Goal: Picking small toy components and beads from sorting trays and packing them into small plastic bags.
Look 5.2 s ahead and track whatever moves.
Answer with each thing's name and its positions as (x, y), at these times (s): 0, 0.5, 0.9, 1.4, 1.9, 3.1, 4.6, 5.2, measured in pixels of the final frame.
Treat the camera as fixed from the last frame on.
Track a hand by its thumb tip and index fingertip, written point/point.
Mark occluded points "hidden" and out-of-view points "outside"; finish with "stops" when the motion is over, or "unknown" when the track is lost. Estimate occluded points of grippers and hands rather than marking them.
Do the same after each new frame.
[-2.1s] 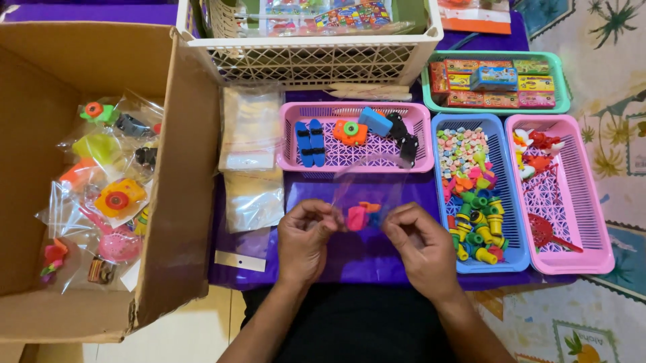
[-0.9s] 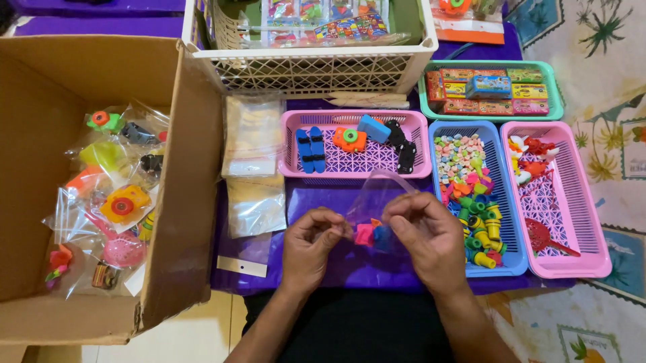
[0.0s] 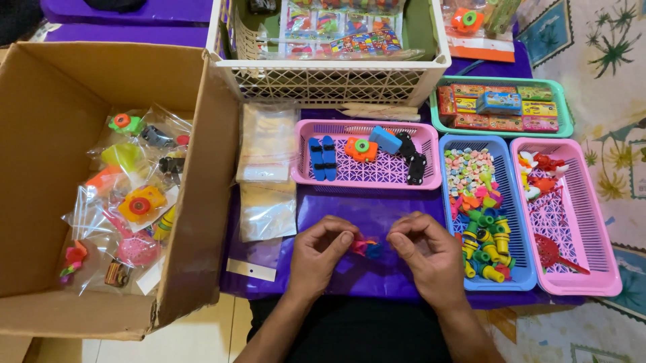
small clear bag of pink, blue and orange toys: (368, 242) (377, 246) (377, 252) (371, 249) (377, 258) (369, 261) (379, 263) (377, 255)
left hand: (354, 234)/(357, 230) (363, 247)/(360, 220) (370, 250)/(368, 245) (365, 241)/(361, 230) (362, 255)/(339, 209) (356, 261)/(363, 243) (359, 261)/(363, 243) (364, 266)/(364, 242)
right hand: (391, 236)/(393, 235) (394, 238)/(393, 237) (390, 253)/(389, 250) (386, 246)/(386, 243) (391, 253)/(397, 237) (362, 233)/(357, 221) (372, 221)/(374, 219) (430, 205)/(433, 204)

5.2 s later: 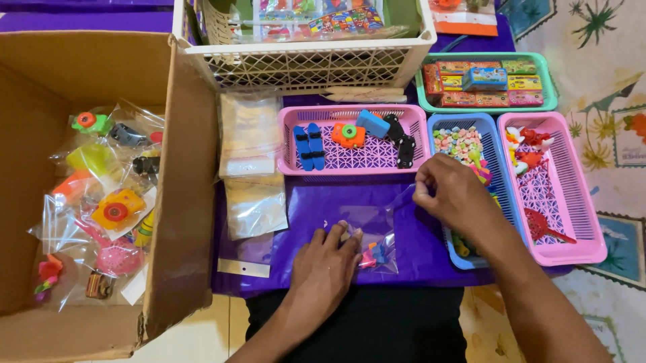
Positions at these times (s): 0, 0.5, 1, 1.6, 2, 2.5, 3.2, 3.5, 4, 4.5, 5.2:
thin clear adhesive backing strip: (403, 195) (418, 118) (378, 91) (396, 93) (396, 90) (398, 89) hidden hidden hidden hidden hidden
right hand: (422, 189)/(425, 187) (426, 109)/(428, 112) (383, 83)/(383, 91) (400, 94)/(395, 90) (402, 89)/(393, 85) (410, 90)/(395, 86) (424, 85)/(407, 86) (429, 85)/(414, 79) (412, 89)/(407, 86) (417, 92)/(407, 88) (447, 112)/(410, 90)

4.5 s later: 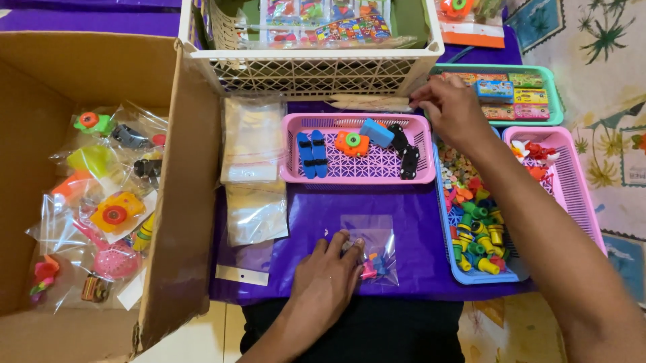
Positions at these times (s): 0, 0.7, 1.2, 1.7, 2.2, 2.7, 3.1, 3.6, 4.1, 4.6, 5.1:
left hand: (360, 265)/(360, 241) (362, 265)/(361, 240) (360, 263)/(359, 241) (360, 259)/(359, 241) (355, 242)/(354, 241) (350, 240)/(350, 208) (351, 240)/(345, 217) (351, 239)/(351, 209) (352, 238)/(349, 224) (354, 241)/(354, 222) (357, 234)/(356, 224)
right hand: (424, 102)/(413, 97) (453, 123)/(416, 99) (435, 101)/(432, 94) (412, 156)/(404, 147) (378, 238)/(382, 207) (376, 236)/(384, 215) (377, 237)/(377, 212) (376, 239)/(378, 211) (377, 238)/(382, 215) (378, 239)/(381, 207) (382, 231)/(381, 200)

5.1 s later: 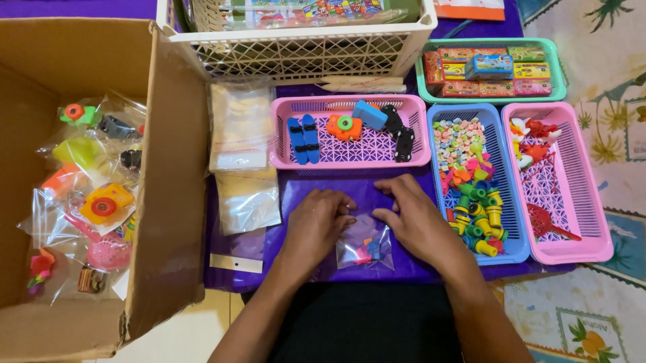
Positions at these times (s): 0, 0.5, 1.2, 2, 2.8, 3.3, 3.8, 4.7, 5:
left hand: (352, 220)/(351, 209) (346, 215)/(347, 207) (339, 221)/(345, 223) (336, 226)/(340, 230) (340, 227)/(338, 231) (339, 229)/(337, 232) (338, 230)/(338, 231) (335, 239)/(342, 230) (333, 242)/(342, 229)
right hand: (376, 216)/(375, 185) (373, 214)/(370, 204) (380, 216)/(374, 214) (385, 226)/(379, 227) (383, 226)/(381, 227) (384, 230)/(380, 227) (383, 231)/(381, 228) (383, 235)/(381, 229) (385, 236)/(381, 228)

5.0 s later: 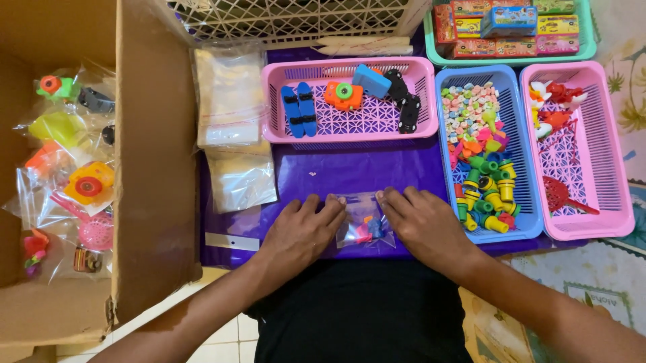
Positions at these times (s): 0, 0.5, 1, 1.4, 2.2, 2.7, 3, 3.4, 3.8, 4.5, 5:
small clear bag of pink, blue and orange toys: (364, 221) (365, 222) (365, 222) (363, 221) (362, 224) (365, 224) (363, 223) (363, 224) (361, 223) (352, 219) (350, 216)
left hand: (331, 220)/(341, 206) (329, 225)/(352, 203) (329, 227)/(353, 205) (325, 225)/(355, 199) (338, 229)/(351, 192) (333, 237)/(346, 199) (327, 236)/(349, 199) (321, 240)/(342, 200) (334, 211)/(339, 186) (342, 206)/(329, 169) (349, 195)/(356, 202)
right hand: (387, 213)/(383, 204) (394, 220)/(380, 202) (404, 225)/(383, 196) (403, 235)/(371, 200) (389, 231)/(357, 199) (406, 240)/(379, 199) (409, 240)/(393, 195) (405, 237)/(384, 206) (375, 206)/(380, 192) (362, 212)/(363, 199) (366, 197)/(374, 217)

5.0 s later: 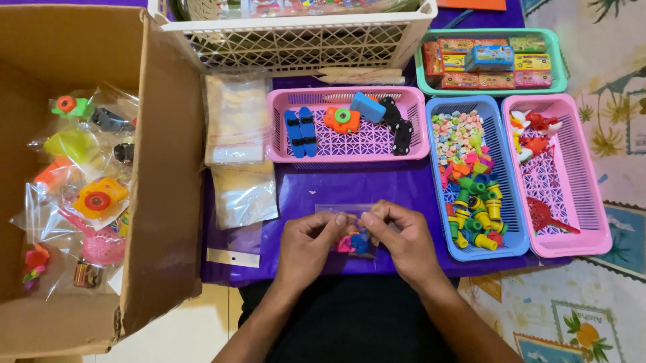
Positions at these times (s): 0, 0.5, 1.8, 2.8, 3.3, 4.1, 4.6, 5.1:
small clear bag of pink, blue and orange toys: (349, 233) (352, 230) (346, 224) (354, 204) (336, 217) (207, 200) (119, 152) (119, 152)
left hand: (348, 213)/(355, 220) (333, 205)/(347, 210) (332, 214)/(338, 208) (340, 236)/(335, 203) (334, 233)/(337, 221) outside outside (13, 272)/(24, 233)
right hand: (364, 215)/(372, 235) (376, 207)/(374, 227) (367, 211)/(361, 214) (375, 215)/(374, 213) (359, 232)/(360, 231) (192, 186)/(201, 201) (87, 115)/(122, 136) (193, 235)/(162, 213)

